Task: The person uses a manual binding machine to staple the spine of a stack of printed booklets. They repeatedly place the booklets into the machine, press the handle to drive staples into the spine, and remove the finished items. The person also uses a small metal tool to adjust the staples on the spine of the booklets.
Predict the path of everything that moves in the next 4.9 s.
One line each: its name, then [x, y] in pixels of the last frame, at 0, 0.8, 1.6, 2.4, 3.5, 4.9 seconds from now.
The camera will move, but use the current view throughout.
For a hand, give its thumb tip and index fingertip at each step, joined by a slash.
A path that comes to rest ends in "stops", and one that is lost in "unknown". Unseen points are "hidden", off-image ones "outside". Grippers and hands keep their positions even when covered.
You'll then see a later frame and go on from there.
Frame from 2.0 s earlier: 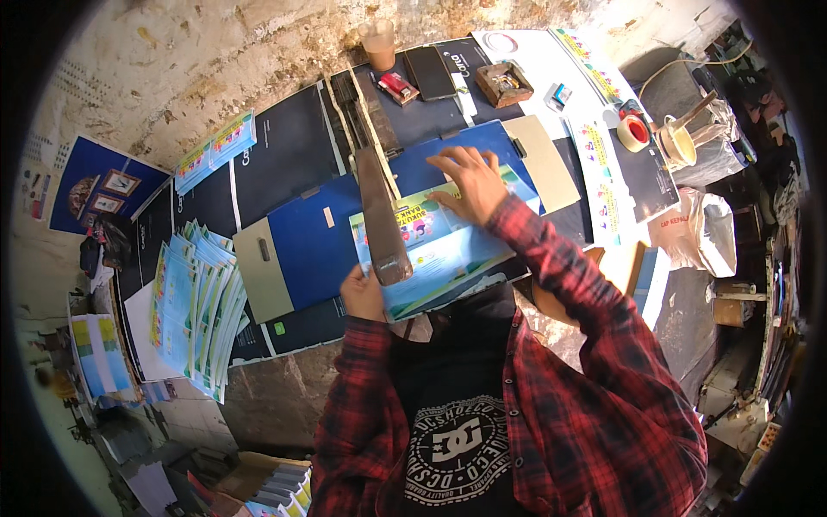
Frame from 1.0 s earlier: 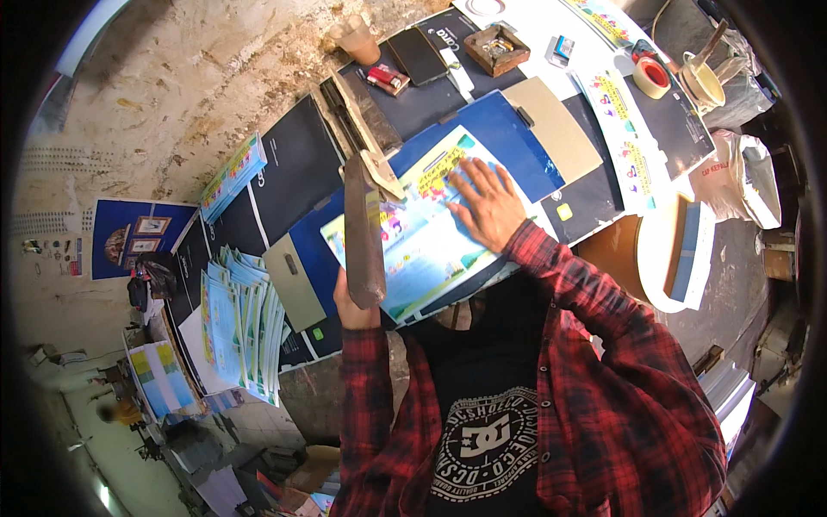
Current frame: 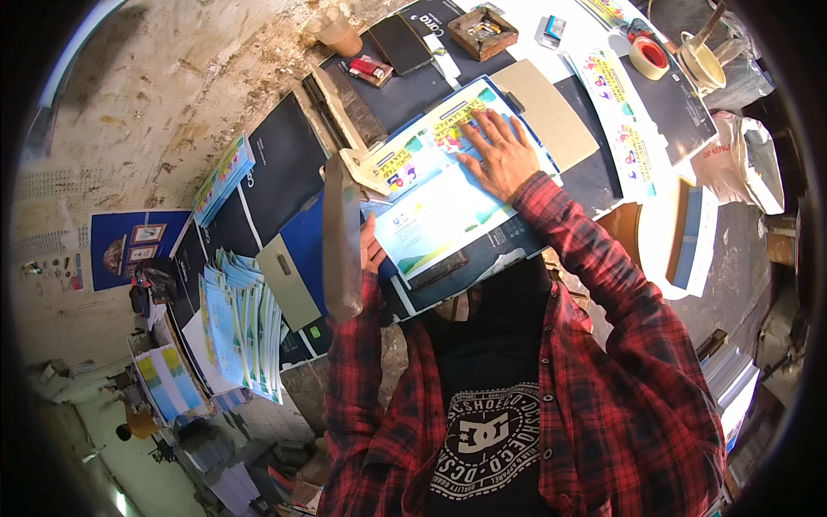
blue printed booklet: [446, 184] [462, 171] [455, 164] [440, 182] [419, 201] [389, 219]
heavy-duty stapler's lever handle: [341, 239] [341, 239] [370, 211] [436, 175] [389, 207] [396, 198]
left hand: [373, 215]/[379, 217] [408, 238]/[385, 215] [427, 231]/[397, 211] [410, 235]/[389, 209] [414, 236]/[387, 212] [406, 245]/[365, 225]
right hand: [464, 154]/[468, 123] [422, 184]/[415, 153] [359, 266]/[331, 200] [499, 150]/[518, 97] [372, 263]/[342, 204] [454, 196]/[427, 159]

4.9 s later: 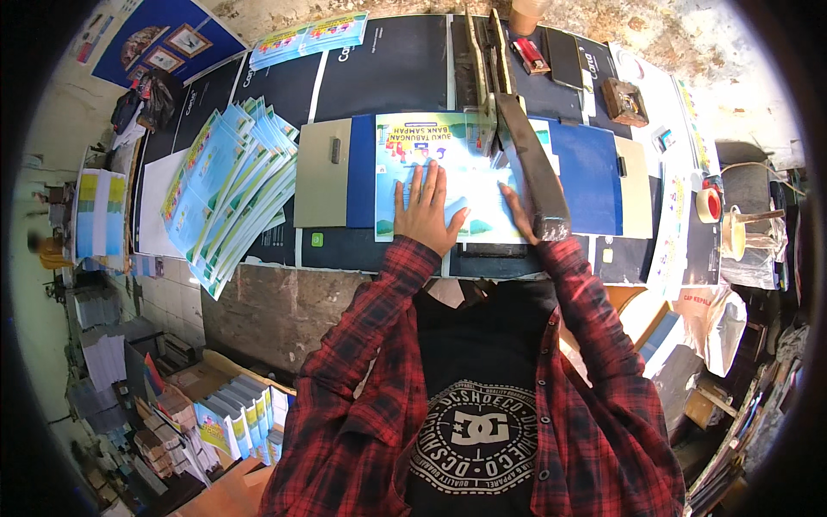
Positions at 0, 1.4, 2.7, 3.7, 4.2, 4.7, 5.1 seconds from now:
blue printed booklet: [463, 178] [463, 177] [454, 208] [325, 263] [220, 298] [225, 292] [240, 291]
left hand: [465, 211]/[438, 169] [487, 201]/[464, 152] [460, 227]/[436, 182] [252, 339]/[256, 328] [210, 369]/[214, 362] [212, 364]/[217, 358] [225, 362]/[223, 352]
right hand: [527, 197]/[528, 154] [585, 80]/[560, 58] [546, 214]/[564, 194] [413, 118]/[463, 63] [481, 156]/[481, 85] [585, 85]/[558, 87] [547, 163]/[522, 156]

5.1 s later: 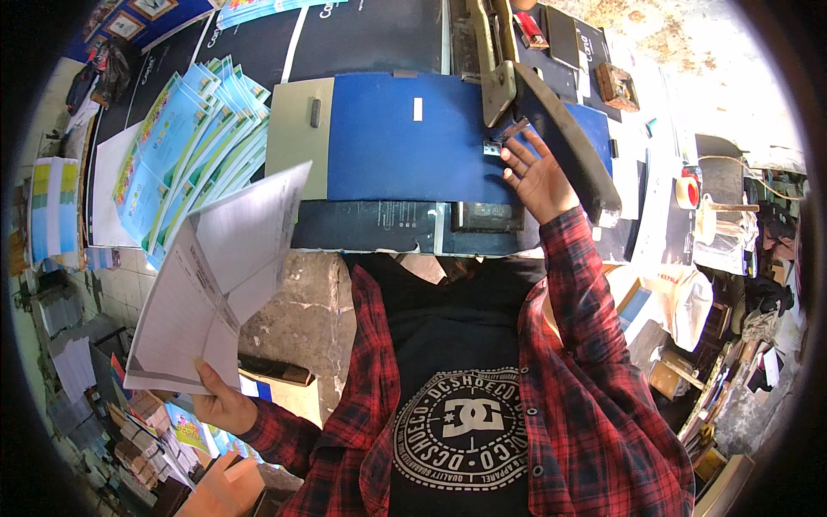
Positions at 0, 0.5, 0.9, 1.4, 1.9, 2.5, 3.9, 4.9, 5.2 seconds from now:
blue printed booklet: [207, 278] [177, 274] [277, 87] [287, 126] stops
heavy-duty stapler's lever handle: [569, 142] [569, 142] [569, 142] [569, 142] [569, 142] [569, 142] [544, 132] [569, 136] [569, 136]
flat metal blade tool with paper-wrapped grip: [584, 67] [584, 67] [584, 67] [585, 72] [607, 207] [487, 177] [490, 185] [483, 178] [478, 182]
left hand: [197, 365]/[193, 352] [167, 361]/[175, 357] [247, 178]/[252, 129] [473, 203]/[467, 160] [456, 203]/[461, 190] [370, 309]/[369, 307] [502, 206]/[489, 161] [495, 206]/[474, 171] [476, 207]/[459, 208]
right hand: [551, 140]/[522, 130] [538, 152]/[521, 141] [579, 78]/[585, 65] [574, 80]/[592, 71] [592, 212]/[595, 184] [482, 227]/[499, 180] [530, 170]/[524, 127] [585, 117]/[573, 105] [499, 169]/[500, 145]

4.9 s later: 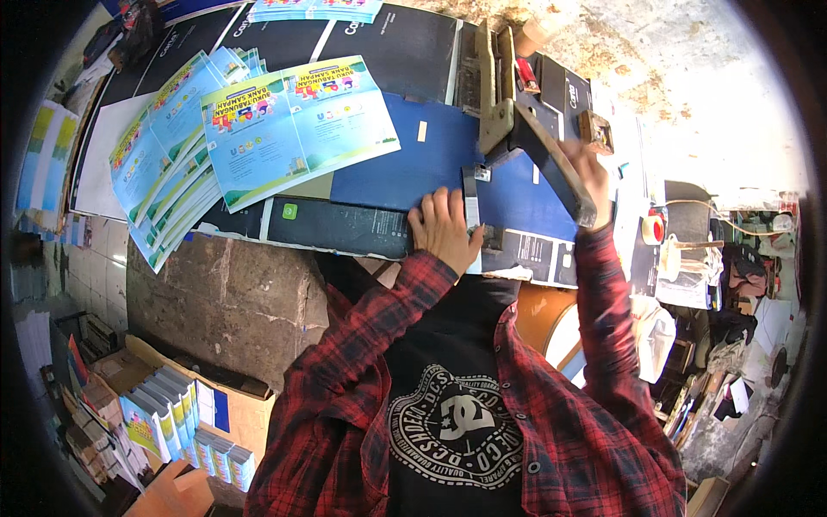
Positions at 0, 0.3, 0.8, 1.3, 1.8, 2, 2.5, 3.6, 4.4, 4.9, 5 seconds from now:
heavy-duty stapler's lever handle: [556, 162] [556, 162] [556, 162] [556, 162] [556, 162] [556, 162] [556, 162] [533, 166] [514, 163] [536, 160] [525, 165]
flat metal blade tool with paper-wrapped grip: [470, 200] [465, 204] [440, 186] [242, 247] [298, 216] [308, 203] [422, 188] [451, 187] [450, 183] [450, 187] [447, 190]
left hand: [477, 228]/[462, 195] [460, 227]/[445, 227] [433, 203]/[417, 201] [249, 276]/[250, 277] [297, 262]/[294, 262] [308, 250]/[305, 249] [411, 213]/[408, 187] [434, 214]/[440, 193] [431, 214]/[438, 192] stops
right hand: [566, 152]/[555, 143] [484, 195]/[487, 174] [512, 201]/[513, 190] [421, 223]/[440, 173] [444, 249]/[441, 232] [442, 244]/[433, 231] [567, 208]/[567, 196] [516, 198]/[512, 145] [468, 219]/[514, 158] [520, 190]/[512, 145] [499, 190]/[535, 145]

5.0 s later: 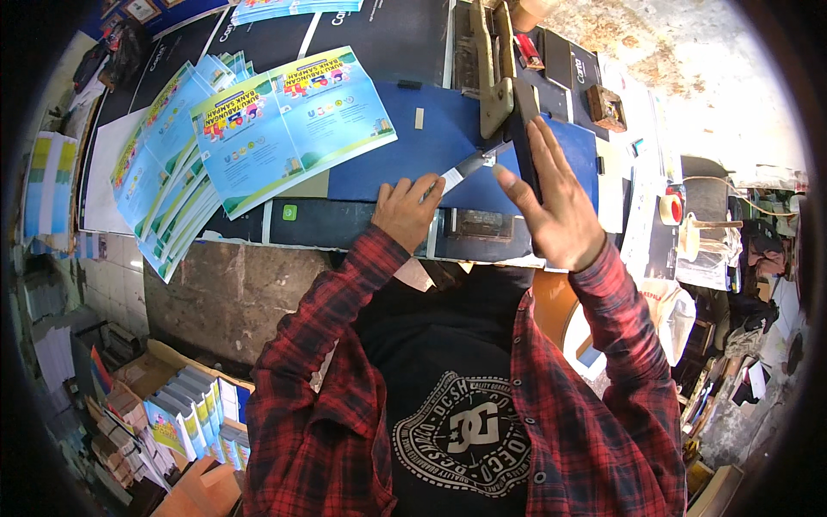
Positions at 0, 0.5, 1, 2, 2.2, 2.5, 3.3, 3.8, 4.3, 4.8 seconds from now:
heavy-duty stapler's lever handle: [530, 149] [524, 150] [554, 148] stops
flat metal blade tool with paper-wrapped grip: [452, 177] [450, 171] [443, 168] [298, 271] [285, 263] [291, 270] [290, 270] [266, 281] [280, 285] [484, 241]
left hand: [433, 201]/[441, 181] [423, 193]/[437, 174] [415, 194]/[431, 172] [319, 291]/[306, 283] [309, 285]/[294, 278] [313, 291]/[299, 283] [312, 290]/[294, 282] [293, 296]/[273, 287] [311, 305]/[289, 296] [471, 319]/[469, 276]
right hand: [502, 178]/[540, 126] [486, 199]/[535, 131] [541, 156]/[535, 111] [435, 252]/[435, 232] [427, 248]/[424, 228] [421, 237]/[416, 223] [403, 233]/[398, 223] [576, 184]/[580, 182] [624, 113]/[633, 116] [463, 260]/[463, 223]

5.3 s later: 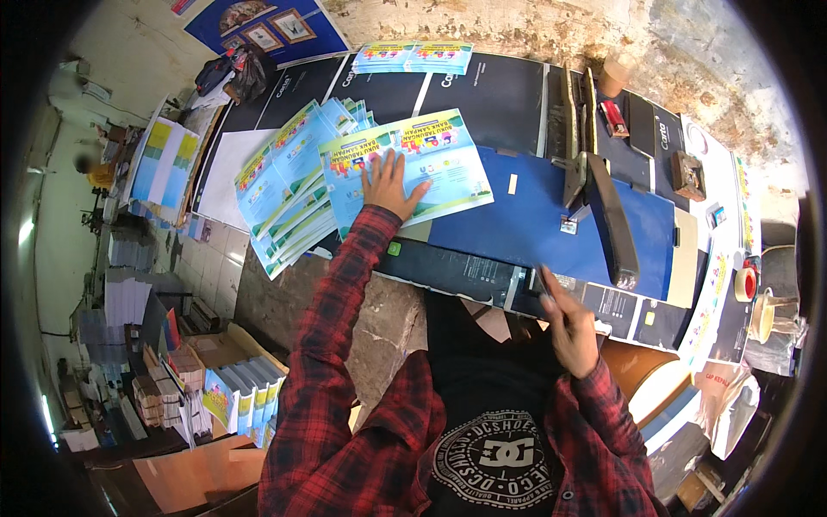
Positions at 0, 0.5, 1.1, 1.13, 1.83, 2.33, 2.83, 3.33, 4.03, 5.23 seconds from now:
blue printed booklet: [406, 171] [421, 186] [419, 188] [419, 188] [417, 190] [417, 190] [417, 190] [416, 189] [416, 172] [462, 236]
flat metal blade tool with paper-wrapped grip: [545, 291] [471, 208] [450, 190] [450, 189] [484, 142] [449, 189] [445, 188] [473, 154] [558, 311] [481, 208]
left hand: [427, 186]/[398, 155] [448, 203]/[414, 170] unknown
right hand: [545, 301]/[546, 267] [476, 220]/[470, 194] [456, 197]/[448, 177] [455, 197]/[449, 177] [471, 147]/[482, 133] [451, 194]/[443, 176] [445, 194]/[442, 175] [473, 165]/[485, 123] [540, 320]/[551, 284] [472, 212]/[487, 207]

